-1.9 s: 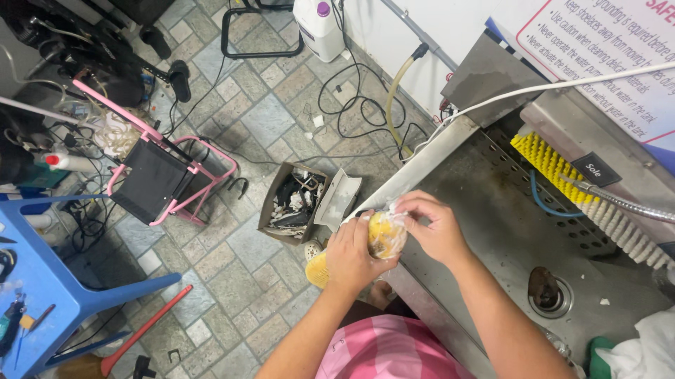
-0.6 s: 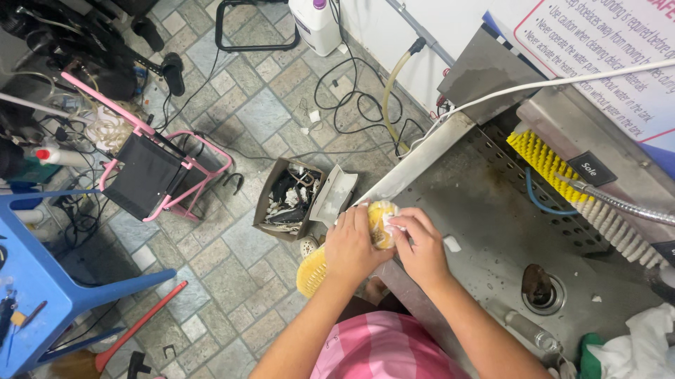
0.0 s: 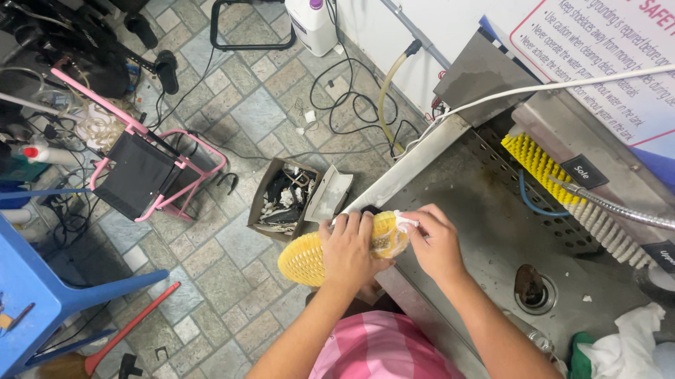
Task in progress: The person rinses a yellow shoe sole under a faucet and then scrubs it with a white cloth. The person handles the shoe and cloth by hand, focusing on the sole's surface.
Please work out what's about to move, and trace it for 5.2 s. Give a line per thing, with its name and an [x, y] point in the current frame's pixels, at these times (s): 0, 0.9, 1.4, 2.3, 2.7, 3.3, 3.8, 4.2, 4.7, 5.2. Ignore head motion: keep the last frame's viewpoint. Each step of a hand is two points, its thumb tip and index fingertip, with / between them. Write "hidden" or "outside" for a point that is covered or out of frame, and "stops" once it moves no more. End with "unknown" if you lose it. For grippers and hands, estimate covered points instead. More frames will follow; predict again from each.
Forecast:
small white cloth: [406, 221] [394, 218] [396, 219] [389, 232] [392, 227] [389, 219] [393, 216] [387, 230] stops
left hand: [392, 265]/[368, 214] [393, 268]/[374, 219] [394, 269]/[375, 218] [391, 265]/[375, 218] [376, 255]/[364, 217] [371, 253]/[364, 213] [373, 253]/[366, 211] [376, 254]/[366, 213] [374, 260]/[366, 215] [375, 260]/[367, 217]
right hand: [408, 225]/[403, 214] [398, 221]/[393, 213] [398, 221]/[394, 213] [394, 233]/[392, 222] [394, 230]/[391, 219] [392, 218]/[389, 209] [396, 216]/[394, 209] [385, 231]/[385, 224] stops

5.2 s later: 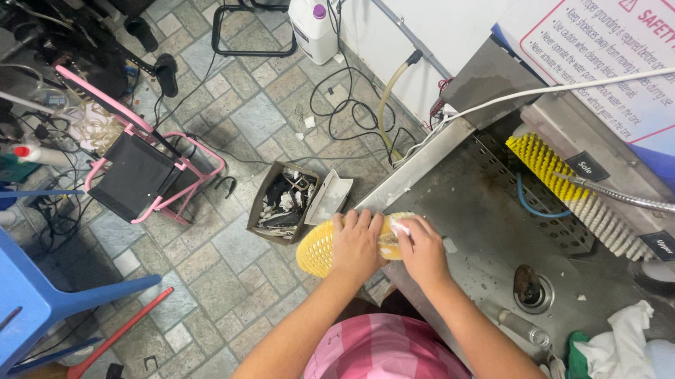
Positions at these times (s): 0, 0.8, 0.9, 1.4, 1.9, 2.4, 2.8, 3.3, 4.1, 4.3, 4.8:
small white cloth: [399, 227] [397, 233] [402, 231] [400, 220] [394, 230] [394, 234] [389, 211] [386, 210] [385, 217] [384, 212] [412, 242]
right hand: [399, 231]/[399, 225] [398, 237]/[399, 229] [402, 234]/[403, 226] [398, 223]/[405, 219] [392, 230]/[397, 227] [393, 233]/[398, 230] [387, 215]/[393, 212] [383, 214]/[388, 209] [385, 223]/[386, 218] [385, 217]/[387, 212] [413, 244]/[414, 231]

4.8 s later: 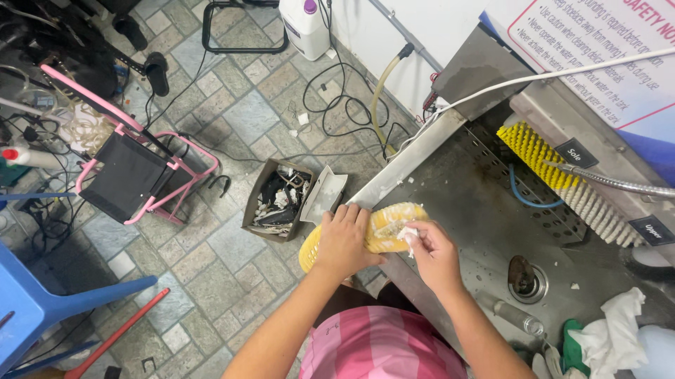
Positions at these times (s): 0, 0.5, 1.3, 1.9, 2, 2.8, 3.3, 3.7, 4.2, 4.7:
small white cloth: [408, 235] [412, 224] [399, 245] [375, 229] [384, 249] [376, 248] [382, 251] [367, 216] [373, 243] [378, 256]
left hand: [381, 263]/[367, 212] [371, 261]/[353, 210] [376, 263]/[355, 209] [374, 263]/[358, 214] [374, 263]/[358, 215] [375, 261]/[357, 214] [379, 260]/[351, 214] [375, 269]/[350, 206] [368, 275]/[349, 213] [368, 277]/[348, 211]
right hand: [409, 237]/[410, 224] [413, 232]/[419, 219] [398, 249]/[399, 237] [376, 232]/[377, 226] [384, 246]/[385, 240] [377, 243]/[376, 239] [382, 247]/[381, 242] [370, 217]/[370, 211] [372, 237]/[373, 233] [384, 252]/[382, 247]

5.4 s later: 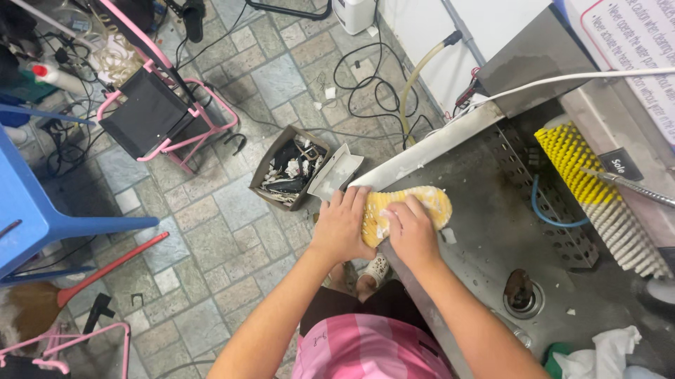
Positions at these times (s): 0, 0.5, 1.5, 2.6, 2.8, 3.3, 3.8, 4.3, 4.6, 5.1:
small white cloth: [385, 216] [393, 219] [390, 235] [365, 200] [378, 230] [370, 217] [376, 230] [384, 240] [374, 220] [380, 234]
left hand: [369, 250]/[366, 186] [389, 246]/[370, 188] [374, 258]/[352, 193] [378, 256]/[353, 196] [381, 257]/[352, 196] [381, 256]/[354, 196] [379, 257]/[351, 196] [380, 256]/[350, 196] stops
right hand: [387, 212]/[389, 209] [395, 223]/[397, 214] [391, 238]/[395, 233] [366, 203]/[369, 202] [383, 233]/[383, 229] [372, 217]/[374, 214] [379, 233]/[380, 229] [385, 240]/[385, 238] [377, 224]/[376, 220] [381, 236]/[380, 232]

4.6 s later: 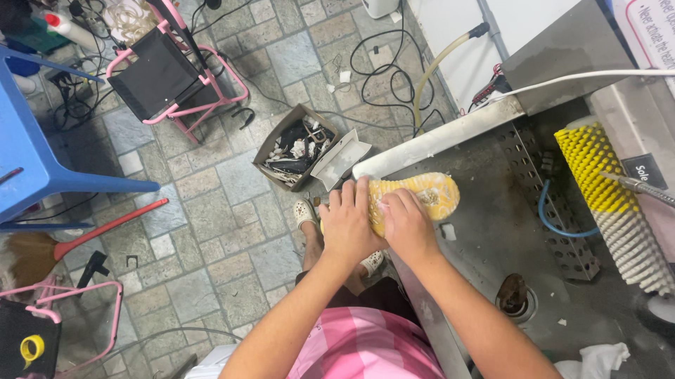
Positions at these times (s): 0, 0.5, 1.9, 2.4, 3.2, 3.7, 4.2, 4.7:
shoe with yellow sole: [390, 206] [392, 210] [392, 206] [416, 214] [375, 213] [382, 217] [406, 214] [402, 218]
small white cloth: [383, 203] [387, 218] [423, 230] [446, 215] [398, 186] [418, 198] [417, 210] [411, 204]
left hand: [388, 236]/[364, 178] [387, 238]/[362, 179] [377, 200]/[364, 189] [388, 240]/[385, 231] [364, 236]/[368, 224] [384, 188]/[369, 177] [381, 226]/[385, 174] [371, 226]/[384, 181]
right hand: [385, 208]/[385, 204] [388, 221]/[387, 216] [424, 234]/[428, 220] [443, 217]/[442, 205] [400, 194]/[401, 182] [415, 207]/[422, 190] [418, 214]/[417, 205] [413, 207]/[414, 201]

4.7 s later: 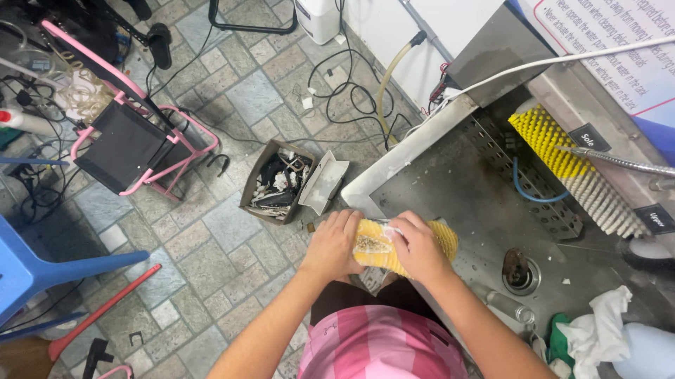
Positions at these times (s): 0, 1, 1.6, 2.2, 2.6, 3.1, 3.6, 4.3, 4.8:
small white cloth: [390, 230] [403, 236] [401, 210] [389, 225] [393, 220] [423, 233] [404, 217] [411, 226] [413, 224]
left hand: [360, 259]/[360, 214] [357, 262]/[357, 215] [362, 265]/[361, 215] [371, 251]/[355, 219] [368, 244]/[356, 217] [371, 255]/[363, 213] [379, 254]/[388, 217] [375, 249]/[387, 215] [369, 250]/[386, 218]
right hand: [393, 232]/[392, 225] [402, 240]/[402, 234] [397, 211]/[400, 209] [388, 228]/[390, 222] [392, 221]/[391, 220] [421, 234]/[422, 227] [405, 219]/[406, 215] [412, 228]/[413, 224] [414, 226]/[415, 221]

